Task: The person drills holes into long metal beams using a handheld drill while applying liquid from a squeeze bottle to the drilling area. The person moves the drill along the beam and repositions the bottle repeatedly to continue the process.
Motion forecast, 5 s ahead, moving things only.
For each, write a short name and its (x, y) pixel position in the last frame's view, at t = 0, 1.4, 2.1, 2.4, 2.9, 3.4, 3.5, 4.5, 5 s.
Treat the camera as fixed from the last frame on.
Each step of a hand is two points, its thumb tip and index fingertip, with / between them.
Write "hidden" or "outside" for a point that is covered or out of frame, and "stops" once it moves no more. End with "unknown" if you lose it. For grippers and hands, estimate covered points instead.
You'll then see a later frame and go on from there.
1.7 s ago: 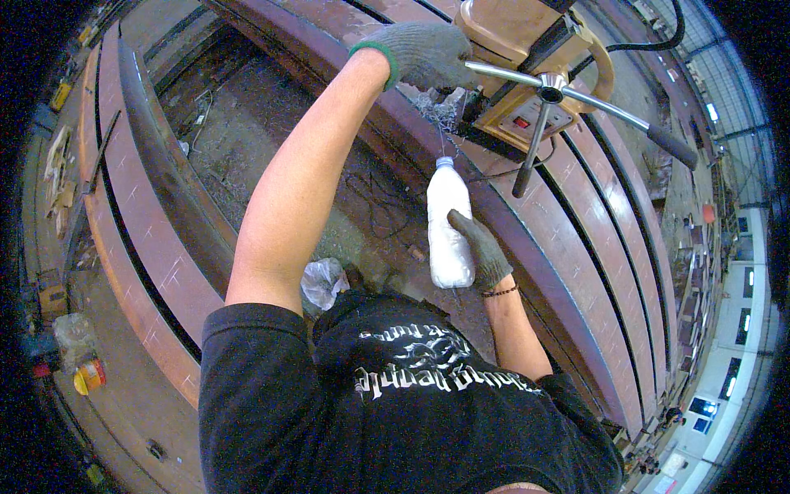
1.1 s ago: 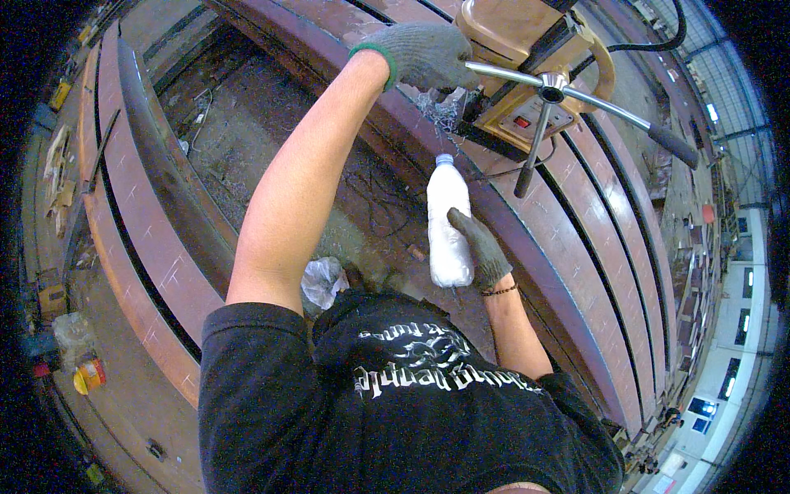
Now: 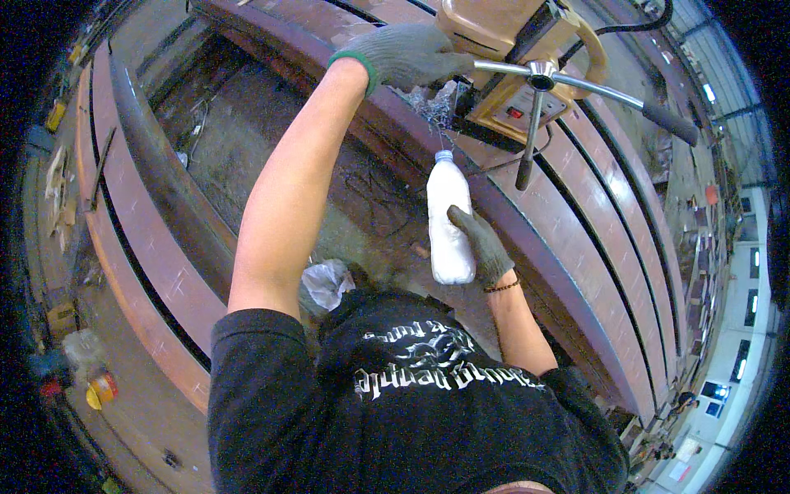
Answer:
plastic squeeze bottle of white liquid: (451, 219) (618, 268) stops
tan magnetic drill with three-spoke feed handle: (512, 59) (536, 46) (498, 53) (507, 61) (524, 60) (583, 169) (580, 174) (518, 89) (513, 90)
small straw hand brush: hidden hidden outside outside outside outside outside (381, 123) (404, 133)
left hand: (469, 70)/(435, 72) (654, 197)/(650, 167) (622, 197)/(623, 184) (615, 207)/(618, 186) (338, 14)/(352, 11) (262, 5)/(259, 6) (260, 8)/(257, 8) (336, 134)/(357, 114) (369, 140)/(386, 129)
right hand: (451, 212)/(439, 212) (604, 265)/(614, 280) (527, 119)/(536, 111) (546, 126)/(564, 115) (549, 138)/(556, 139) (585, 213)/(592, 208) (580, 208)/(585, 211) (548, 142)/(560, 154) (550, 138)/(561, 153)

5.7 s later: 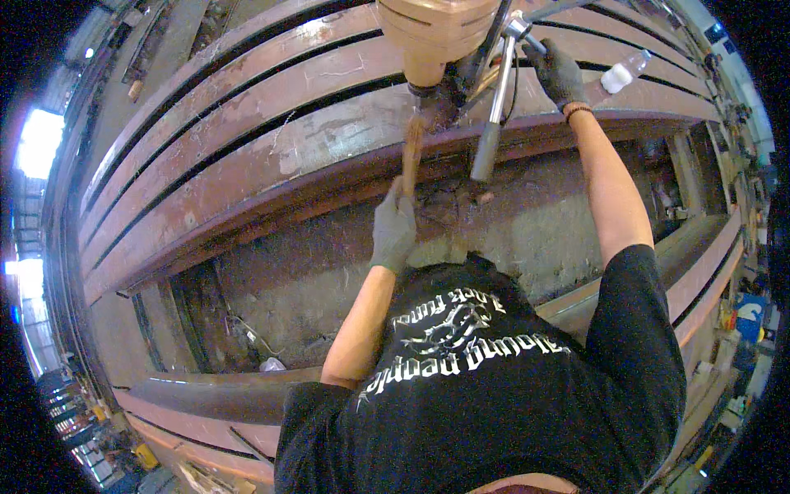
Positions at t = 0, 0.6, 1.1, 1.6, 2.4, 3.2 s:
tan magnetic drill with three-spoke feed handle: (453, 37) (460, 36) (457, 37) (465, 33) (478, 41) (488, 31)
small straw hand brush: (411, 161) (346, 157) (432, 196) (441, 193) (350, 132) (297, 141)
left hand: (407, 191)/(399, 177) (345, 188)/(338, 174) (414, 226)/(416, 203) (421, 217)/(421, 192) (363, 168)/(356, 152) (303, 175)/(292, 167)
right hand: (526, 47)/(539, 48) (531, 51)/(542, 51) (524, 48)/(538, 54) (524, 47)/(540, 48) (531, 51)/(543, 49) (544, 49)/(550, 45)

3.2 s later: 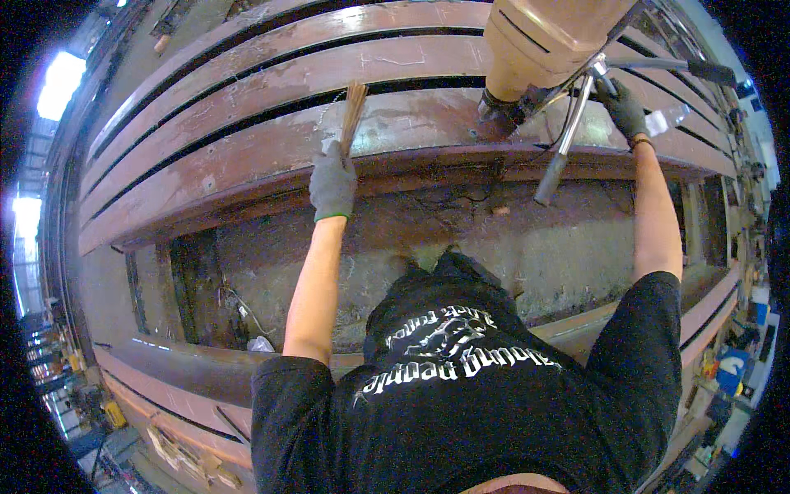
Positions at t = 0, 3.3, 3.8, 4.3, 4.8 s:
tan magnetic drill with three-spoke feed handle: (549, 56) (524, 117) (530, 98) (527, 93) (521, 67)
right hand: (599, 86)/(604, 82) (621, 126)/(626, 128) (635, 128)/(644, 118) (636, 120)/(650, 134) (628, 119)/(640, 114)

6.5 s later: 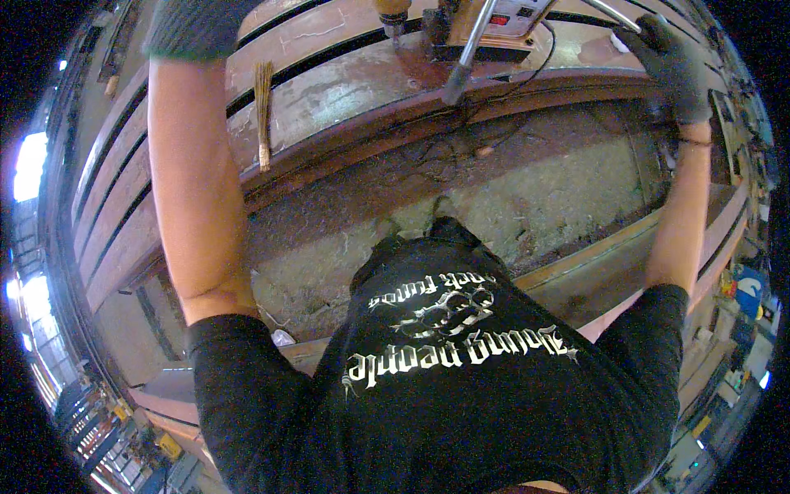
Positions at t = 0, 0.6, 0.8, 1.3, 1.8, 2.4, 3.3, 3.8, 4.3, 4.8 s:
plastic squeeze bottle of white liquid: (622, 40) (622, 40) (622, 40) (622, 40) (622, 40) (622, 40) (622, 40) (644, 44) (636, 53) (693, 185)
tan magnetic drill with three-spoke feed handle: (469, 25) (480, 18) (488, 20) (478, 19) (470, 22) (481, 24) outside outside outside outside
left hand: outside (404, 74)/(398, 49) (396, 53)/(377, 36) outside unknown
right hand: (627, 37)/(640, 36) (406, 58)/(395, 65) (445, 74)/(441, 77) (607, 50)/(626, 57) (632, 36)/(649, 35) (624, 59)/(633, 54) (604, 55)/(618, 48) (646, 37)/(658, 53) (651, 32)/(656, 31) (694, 173)/(709, 180)

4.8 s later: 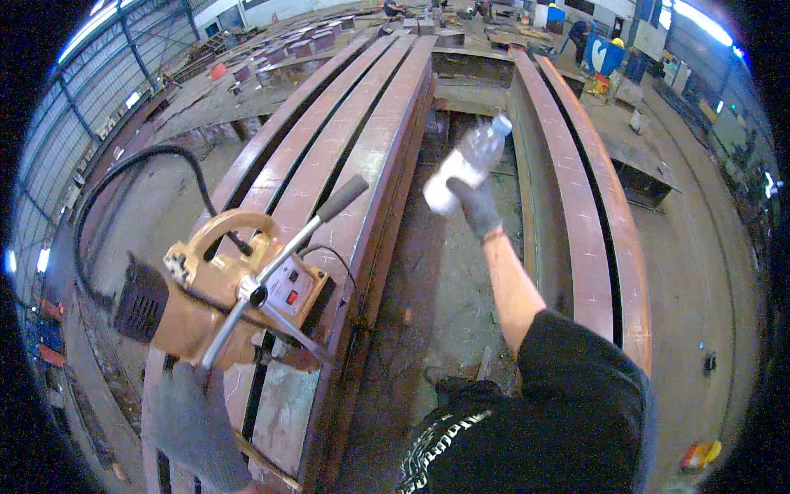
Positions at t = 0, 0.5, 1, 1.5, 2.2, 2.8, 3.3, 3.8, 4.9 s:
plastic squeeze bottle of white liquid: (467, 165) (415, 406) (377, 409) (368, 402) (353, 409) (358, 407) (362, 394) (359, 396) (355, 394)
tan magnetic drill with three-spoke feed handle: (231, 294) (241, 323) (269, 285) (256, 292) (238, 337) (251, 314) (249, 310) (234, 351) (246, 312)
left hand: (204, 374)/(185, 372) (211, 311)/(206, 308) (234, 258)/(229, 255) (239, 288)/(212, 265) (349, 411)/(349, 393) (335, 410)/(357, 388) (334, 394)/(364, 374) (343, 393)/(362, 375) (334, 392)/(360, 376)
right hand: (450, 172)/(464, 147) (413, 414)/(416, 412) (373, 428)/(373, 406) (368, 431)/(363, 392) (129, 302)/(146, 267) (200, 354)/(210, 338) (196, 354)/(207, 332) (194, 379)/(210, 350) (192, 366)/(204, 338)

